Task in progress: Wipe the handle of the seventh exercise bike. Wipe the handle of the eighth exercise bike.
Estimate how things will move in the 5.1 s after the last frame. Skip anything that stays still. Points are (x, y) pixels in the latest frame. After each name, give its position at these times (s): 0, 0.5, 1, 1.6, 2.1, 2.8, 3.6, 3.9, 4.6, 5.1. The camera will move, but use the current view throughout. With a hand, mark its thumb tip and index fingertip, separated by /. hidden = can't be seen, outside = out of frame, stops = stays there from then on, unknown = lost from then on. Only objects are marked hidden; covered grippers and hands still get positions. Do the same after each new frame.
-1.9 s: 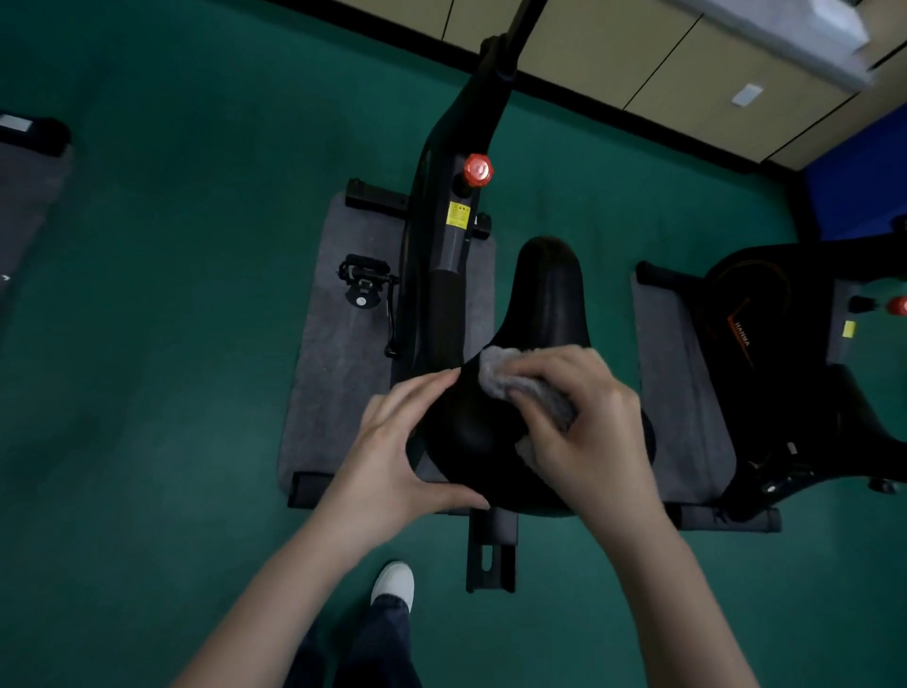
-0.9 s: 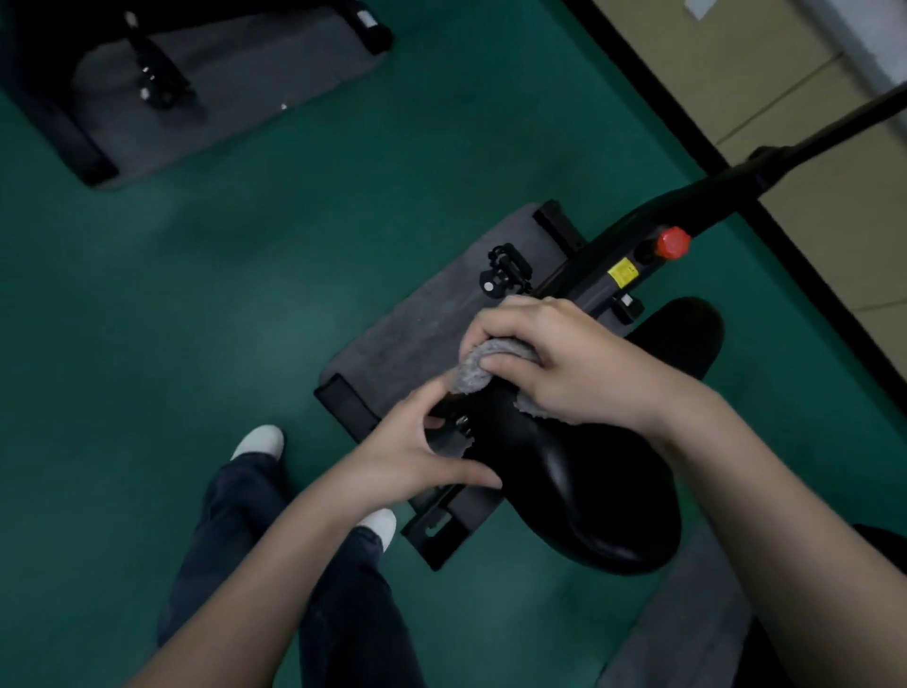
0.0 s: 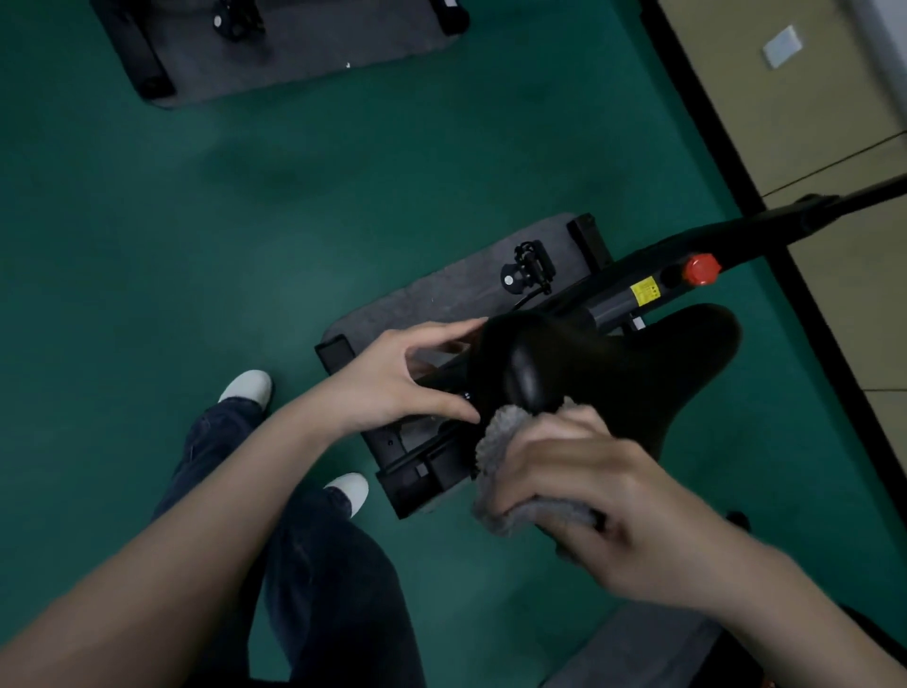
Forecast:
gray towel: (513, 475) (660, 637) outside outside hidden hidden outside outside outside outside
left hand: (487, 421)/(498, 320) (476, 413)/(498, 324) (526, 443)/(588, 376) outside outside outside outside outside outside outside
right hand: (513, 493)/(499, 515) (623, 600)/(620, 603) outside outside unknown

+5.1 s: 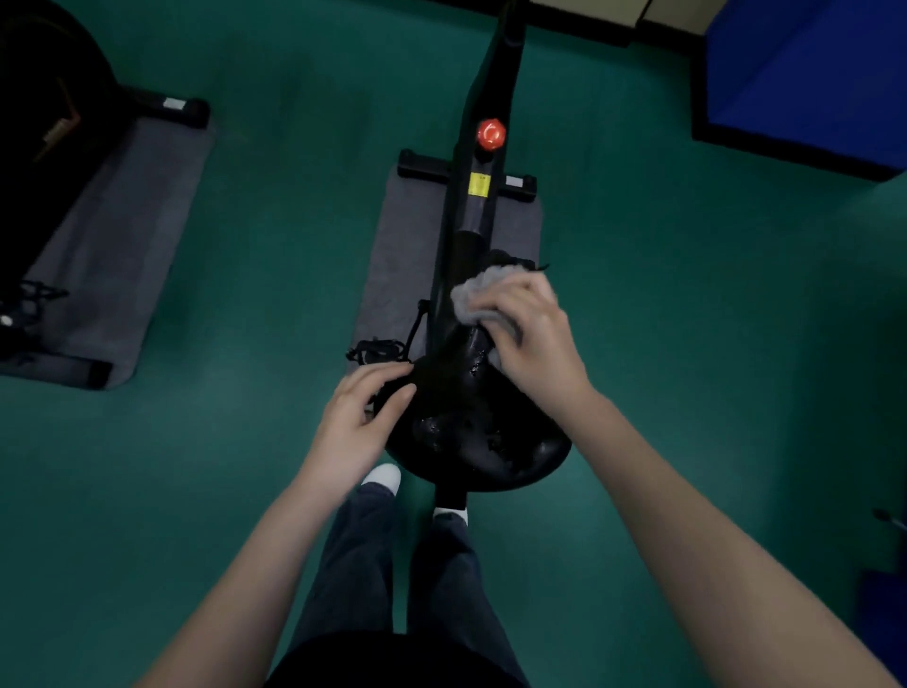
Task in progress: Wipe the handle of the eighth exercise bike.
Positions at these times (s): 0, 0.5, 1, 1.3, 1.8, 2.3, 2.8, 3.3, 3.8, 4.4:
gray towel: (483, 301) (462, 284) (450, 367) (500, 306) (531, 330) (563, 395) (567, 420) (525, 433) (498, 460) (560, 454)
left hand: (411, 388)/(420, 368) (403, 387)/(416, 369) (403, 392)/(412, 370) (400, 389)/(414, 368) (401, 393)/(415, 368) (407, 398)/(416, 369) (404, 400)/(414, 369) (406, 421)/(412, 374) (421, 501)/(407, 366) (415, 482)/(409, 372)
right hand: (486, 315)/(472, 312) (471, 292)/(459, 295) (456, 390)/(437, 391) (518, 302)/(499, 292) (532, 311)/(521, 307) (556, 381)/(543, 371) (570, 420)/(561, 405) (523, 433)/(525, 417) (490, 467)/(494, 453) (561, 460)/(566, 447)

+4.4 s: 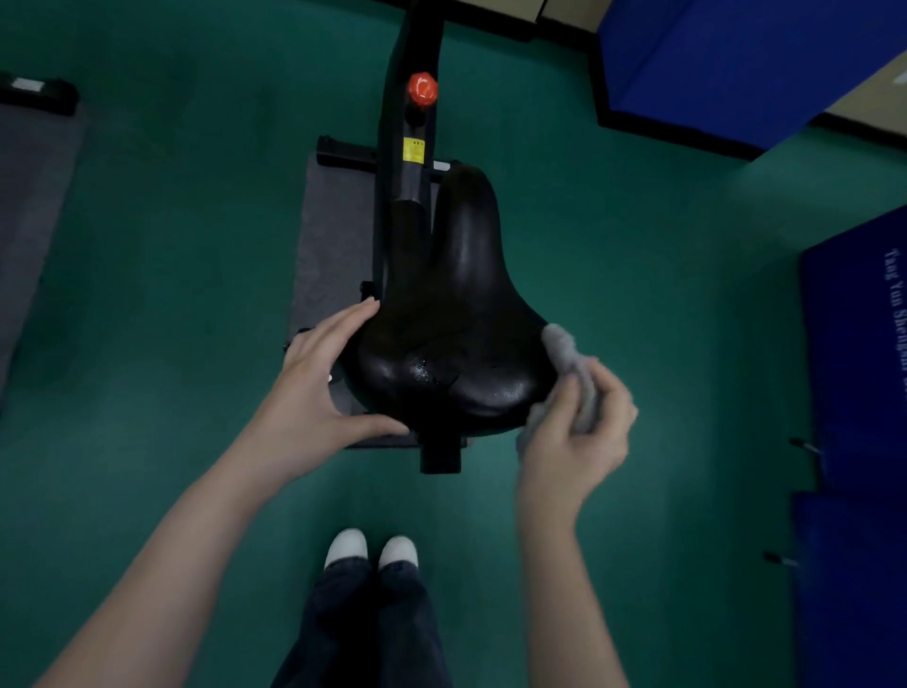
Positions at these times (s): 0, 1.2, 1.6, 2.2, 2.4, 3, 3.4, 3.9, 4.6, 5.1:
gray towel: (570, 374) hidden hidden (462, 375) (441, 349) (443, 292) (352, 307) (348, 393) (445, 358) (532, 381)
left hand: (410, 430)/(384, 299) (384, 422)/(382, 303) (356, 398)/(372, 305) (359, 397)/(369, 301) (367, 402)/(370, 306) (367, 417)/(358, 306) (381, 418)/(341, 358) (390, 422)/(353, 376) (382, 415)/(343, 368) (378, 420)/(346, 371)

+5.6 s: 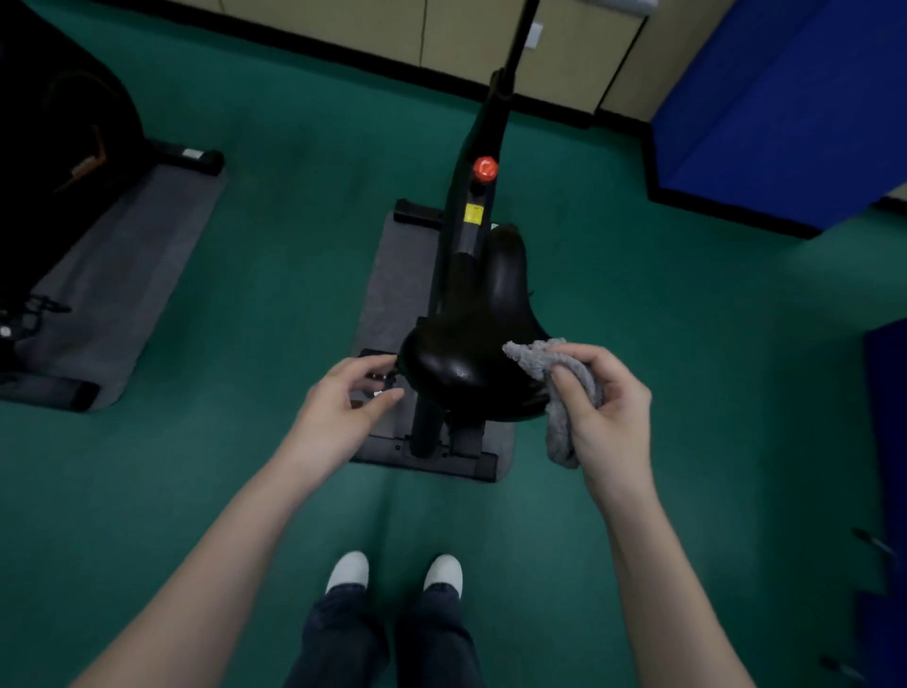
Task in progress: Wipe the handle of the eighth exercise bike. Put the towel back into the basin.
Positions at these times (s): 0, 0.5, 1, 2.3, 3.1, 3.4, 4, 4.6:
gray towel: (558, 383) (682, 494) outside outside outside outside outside outside
left hand: (397, 390)/(401, 357) (439, 415)/(442, 370) (782, 502)/(752, 442) (840, 209)/(804, 195) (877, 99)/(842, 89) (813, 44)/(783, 35) outside outside
right hand: (551, 367)/(545, 356) (681, 454)/(681, 439) outside outside outside outside outside outside

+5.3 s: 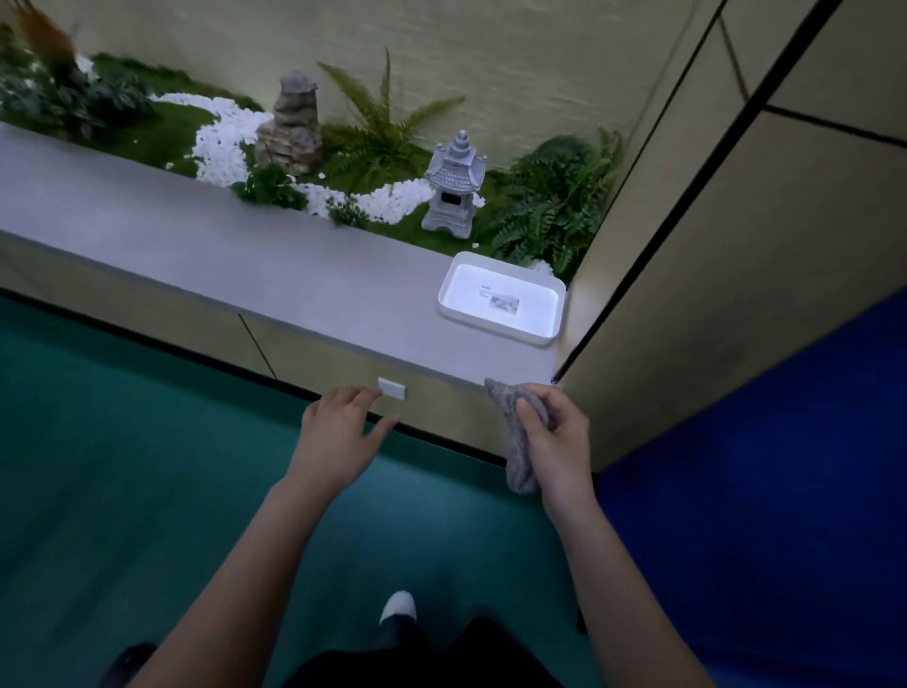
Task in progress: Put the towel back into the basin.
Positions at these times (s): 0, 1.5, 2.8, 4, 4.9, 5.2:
gray towel: (517, 428) (503, 176) (506, 196) (513, 203) (504, 226) (506, 242)
left hand: (393, 412)/(376, 387) (494, 158)/(510, 177) (494, 177)/(508, 181) (511, 172)/(521, 178) (487, 215)/(489, 229) (489, 223)/(488, 231)
right hand: (519, 400)/(510, 395) (506, 168)/(503, 151) (526, 191)/(516, 191) (532, 211)/(521, 212) (523, 213)/(521, 209) (527, 238)/(524, 241)

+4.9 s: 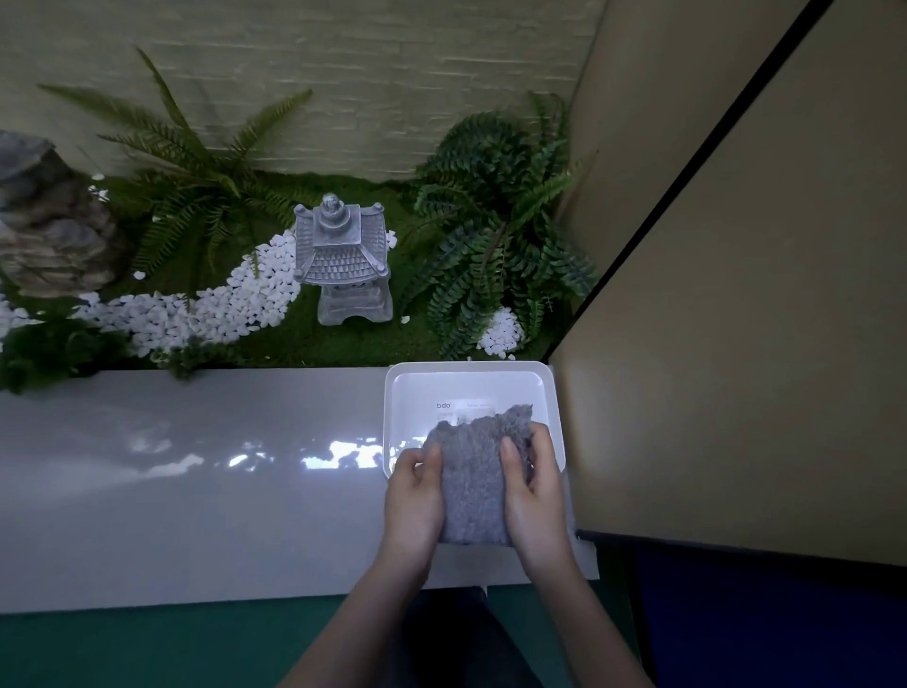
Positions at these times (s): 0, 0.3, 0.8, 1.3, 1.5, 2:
gray towel: (475, 474) (476, 450) (469, 417) (468, 428) stops
left hand: (435, 442)/(446, 466) (437, 422)/(440, 437) (441, 401)/(441, 407) (442, 403)/(437, 397) (449, 411)/(448, 408) (441, 397)/(440, 393)
right hand: (503, 440)/(497, 439) (508, 423)/(505, 429) (492, 401)/(488, 396) (494, 404)/(498, 391) (482, 410)/(483, 405) (495, 409)/(491, 390)

